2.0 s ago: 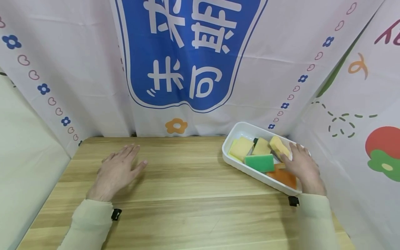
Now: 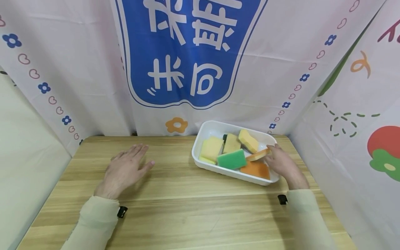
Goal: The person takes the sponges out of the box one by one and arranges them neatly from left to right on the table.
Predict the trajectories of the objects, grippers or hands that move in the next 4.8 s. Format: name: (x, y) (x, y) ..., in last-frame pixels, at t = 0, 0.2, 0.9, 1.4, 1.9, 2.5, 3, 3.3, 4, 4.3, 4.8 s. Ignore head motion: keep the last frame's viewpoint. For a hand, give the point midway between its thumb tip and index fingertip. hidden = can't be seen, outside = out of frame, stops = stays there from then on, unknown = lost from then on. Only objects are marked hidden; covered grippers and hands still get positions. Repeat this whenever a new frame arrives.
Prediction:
white plastic tray: (236, 153) (231, 153) (219, 154) (215, 153) (201, 152) (193, 152) (193, 152) (193, 152) (205, 151) (208, 150) (209, 151)
green-topped sponge: (232, 160) (227, 160) (217, 165) (214, 164) (200, 161) (192, 161) (192, 161) (192, 161) (198, 159) (199, 156) (189, 151)
pale yellow sponge: (212, 148) (207, 149) (194, 158) (192, 157) (177, 155) (173, 150) (172, 146) (172, 146) (185, 144) (185, 151) (186, 162)
lemon-yellow sponge: (207, 160) (202, 161) (190, 172) (188, 171) (174, 170) (172, 169) hidden hidden hidden (180, 169) (182, 169)
right hand: (260, 150) (258, 152) (248, 148) (248, 146) (233, 143) (227, 142) (227, 142) (227, 142) (237, 142) stops

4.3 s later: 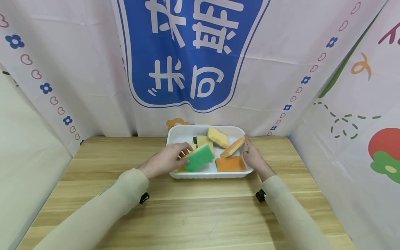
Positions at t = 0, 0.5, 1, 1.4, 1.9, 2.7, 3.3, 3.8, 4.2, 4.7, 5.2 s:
green-topped sponge: (199, 158) (189, 151) (170, 150) (156, 150) (137, 157) (126, 170) (121, 173) stops
pale yellow sponge: (186, 151) (186, 163) (189, 156) stops
left hand: (186, 157) (175, 152) (157, 152) (144, 153) (124, 159) (112, 173) (106, 179) (112, 168) (133, 160) (159, 154) (180, 154)

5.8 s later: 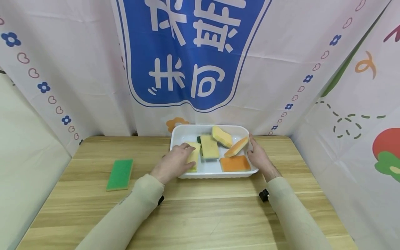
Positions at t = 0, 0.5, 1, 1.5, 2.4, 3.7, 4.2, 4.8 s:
pale yellow sponge: (192, 154) (193, 154) (193, 154) (193, 153) (190, 146) (159, 143) (154, 150) (149, 159)
left hand: (190, 156) (193, 157) (193, 159) (191, 157) (188, 149) (158, 146) (154, 153) (151, 163)

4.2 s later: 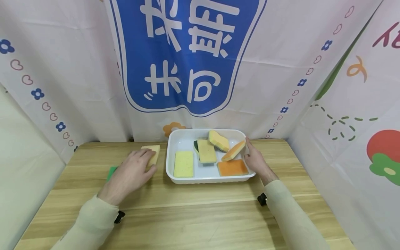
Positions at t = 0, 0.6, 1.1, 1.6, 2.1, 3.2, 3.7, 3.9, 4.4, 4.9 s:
pale yellow sponge: (150, 155) (145, 165) (143, 172) (141, 173) (137, 173) hidden (129, 179) stops
left hand: (150, 158) (148, 168) (146, 179) (144, 184) (139, 184) (149, 169) (162, 162) (168, 161) (180, 165) (183, 170)

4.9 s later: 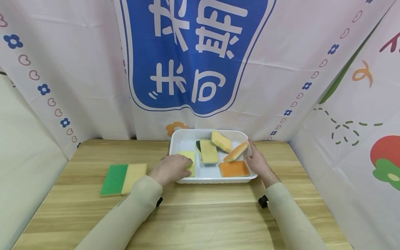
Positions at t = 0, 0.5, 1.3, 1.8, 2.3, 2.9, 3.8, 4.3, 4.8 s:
lemon-yellow sponge: (189, 163) (189, 162) (189, 164) (189, 162) (190, 161) (190, 159) (193, 158) (194, 153) (188, 149)
left hand: (186, 169) (186, 170) (185, 167) (183, 170) (183, 170) (183, 169) (185, 161) (184, 157) (178, 151)

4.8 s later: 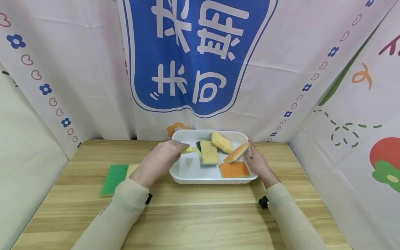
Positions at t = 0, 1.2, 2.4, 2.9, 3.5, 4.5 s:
lemon-yellow sponge: (189, 149) (168, 143) (160, 156) (162, 161) (162, 168) (159, 175)
left hand: (178, 152) (157, 144) (149, 158) (154, 163) (156, 174) (157, 186)

